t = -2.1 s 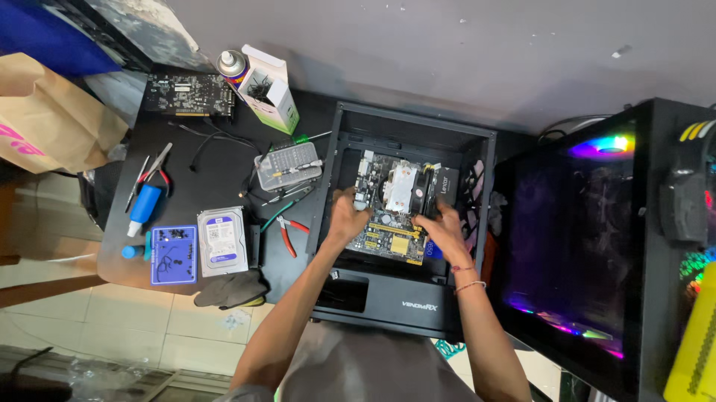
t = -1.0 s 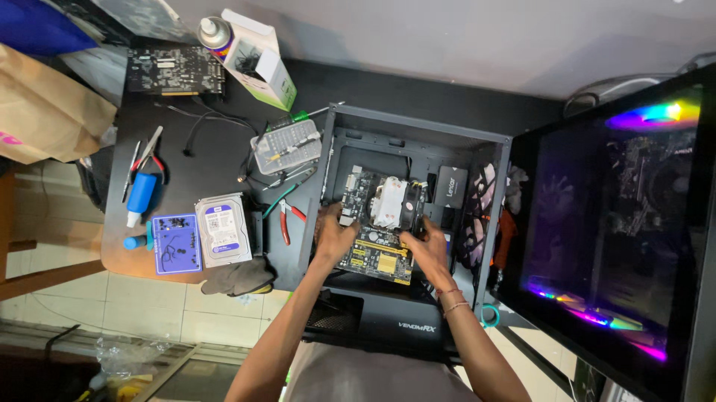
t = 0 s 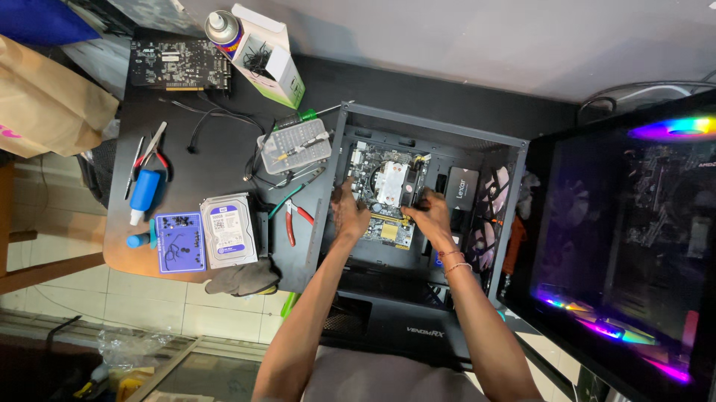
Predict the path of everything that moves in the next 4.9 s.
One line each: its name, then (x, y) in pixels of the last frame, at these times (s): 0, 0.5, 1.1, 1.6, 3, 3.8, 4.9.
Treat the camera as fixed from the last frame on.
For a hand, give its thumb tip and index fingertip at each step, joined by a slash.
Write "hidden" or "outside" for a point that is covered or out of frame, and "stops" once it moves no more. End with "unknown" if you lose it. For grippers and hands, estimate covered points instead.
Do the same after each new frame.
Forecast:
motherboard with CPU cooler: (385, 195) (382, 192) (381, 190) (384, 187) (384, 187) (380, 182) (379, 176)
open black computer case: (416, 237) (416, 237) (416, 237) (416, 235) (417, 222) stops
left hand: (360, 205)/(351, 179) (365, 207)/(358, 183) (361, 233)/(358, 197) (347, 244)/(336, 217) (382, 261)/(366, 254) (375, 224)/(354, 201) (374, 208)/(340, 189)
right hand: (403, 209)/(418, 195) (399, 206)/(417, 187) (404, 225)/(422, 197) (448, 271)/(454, 263) (421, 276)/(438, 283) (387, 202)/(421, 175) (389, 195)/(400, 183)

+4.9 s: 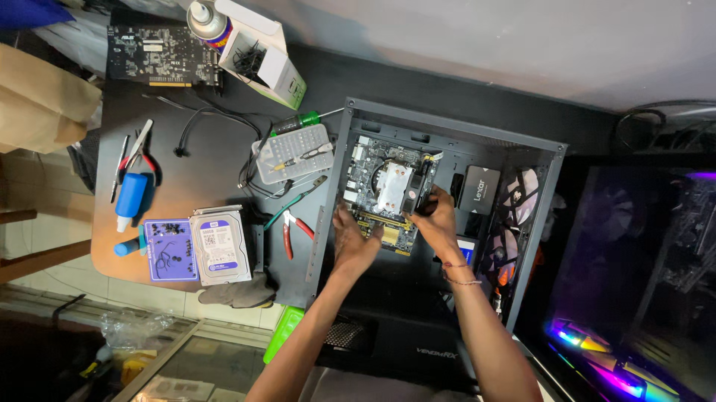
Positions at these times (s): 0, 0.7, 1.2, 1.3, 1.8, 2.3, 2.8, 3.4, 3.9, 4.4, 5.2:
left hand: (380, 230)/(342, 204) (345, 212)/(360, 185) (345, 211)/(357, 183) (340, 221)/(358, 187) (358, 239)/(364, 199) (369, 231)/(368, 200) (367, 229)/(368, 206) (366, 228)/(366, 207) (362, 230)/(365, 207) (345, 220)/(351, 198) (350, 217)/(357, 190)
right hand: (396, 208)/(410, 195) (397, 209)/(420, 192) (400, 207)/(424, 180) (401, 208)/(425, 181) (399, 202)/(421, 179) (399, 203)/(420, 181) (396, 203)/(421, 179) (397, 204)/(419, 179) (398, 207)/(423, 180) (402, 204)/(423, 175) (400, 201)/(423, 172)

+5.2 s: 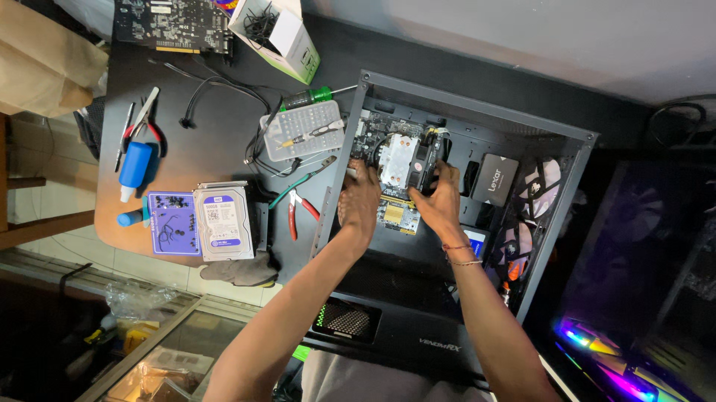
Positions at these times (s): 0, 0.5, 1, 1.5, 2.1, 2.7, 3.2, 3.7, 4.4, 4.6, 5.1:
left hand: (359, 202)/(367, 175) (357, 203)/(364, 174) (394, 206)/(372, 161) (415, 196)/(383, 160) (411, 197)/(382, 164) (412, 196)/(381, 159) (418, 192)/(383, 159) (417, 192)/(382, 160) (420, 192)/(382, 158) (418, 191)/(382, 159) (402, 194)/(380, 158)
right hand: (412, 189)/(438, 160) (401, 197)/(434, 162) (403, 199)/(432, 166) (415, 195)/(431, 168) (415, 194)/(430, 169) (412, 197)/(432, 169) (417, 193)/(424, 184) (418, 192)/(426, 182) (422, 194)/(428, 181) (423, 193)/(427, 181) (430, 188)/(427, 180)

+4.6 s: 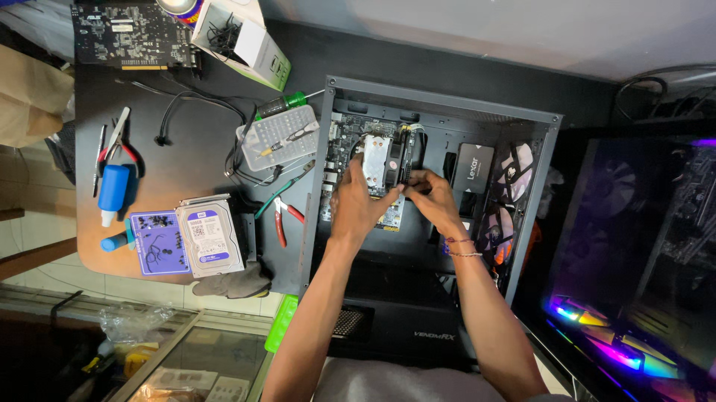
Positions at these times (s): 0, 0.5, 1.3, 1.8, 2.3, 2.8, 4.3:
left hand: (398, 188)/(360, 159) (384, 192)/(359, 157) (404, 191)/(371, 139) (382, 207)/(370, 189) (355, 238)/(355, 239) (350, 234)/(355, 229) (402, 242)/(399, 232)
right hand: (405, 188)/(408, 176) (411, 182)/(408, 175) (410, 182)/(409, 173) (424, 206)/(416, 213) (419, 225)/(417, 213) (419, 227)/(416, 219) (422, 240)/(424, 228)

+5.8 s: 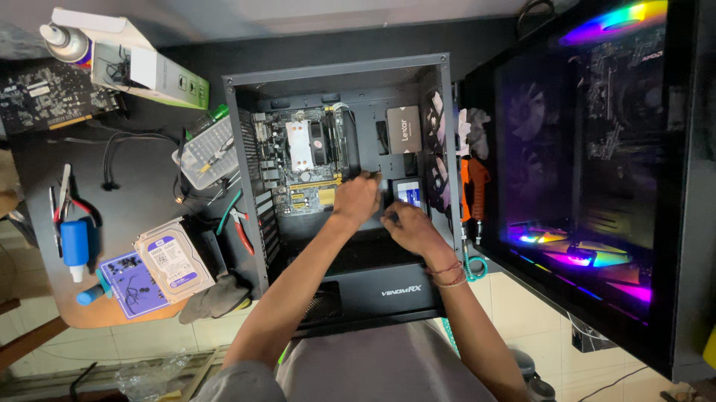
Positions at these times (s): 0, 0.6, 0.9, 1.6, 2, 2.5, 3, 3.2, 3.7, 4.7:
left hand: (377, 194)/(376, 186) (372, 184)/(374, 179) (393, 163)/(385, 134) (362, 188)/(354, 198) (377, 144)/(392, 107) (380, 124)/(399, 106) (377, 133)/(385, 107) (387, 129)/(398, 100) (379, 133)/(383, 91) (358, 106)/(363, 97)
right hand: (385, 221)/(384, 216) (382, 222)/(382, 217) (382, 221)/(381, 217) (384, 218)/(383, 216) (386, 219)/(385, 216) (380, 201)/(376, 199) (395, 147)/(402, 122) (394, 145)/(402, 120) (394, 148)/(401, 125) (376, 93)/(422, 70)

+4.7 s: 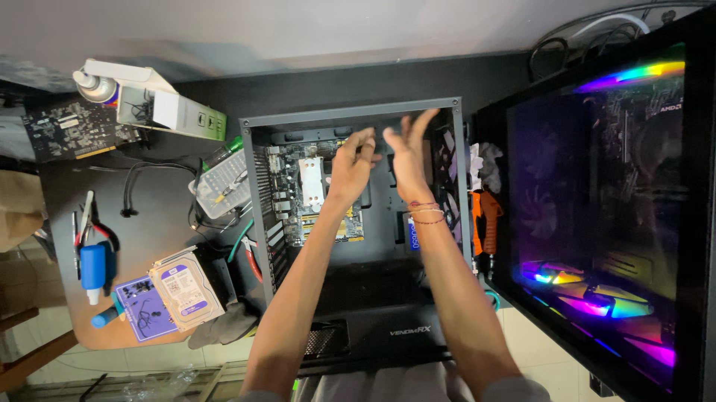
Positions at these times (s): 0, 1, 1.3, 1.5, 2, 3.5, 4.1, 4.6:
orange air blow gun: (489, 220) (489, 220) (489, 220) (489, 220) (489, 220) (489, 220) (470, 226) (509, 250)
left hand: (369, 142)/(374, 133) (415, 208)/(428, 174) (402, 224)/(400, 205) (419, 271)/(414, 250) (394, 247)/(393, 243) (491, 257)/(492, 243) (453, 262)/(455, 248) (492, 216)/(491, 192)
right hand: (387, 129)/(434, 106) (431, 171)/(391, 158) (404, 238)/(382, 206) (422, 211)/(400, 200) (416, 244)/(418, 225) (444, 240)/(462, 230) (439, 241)/(447, 241) (467, 249)/(480, 243)

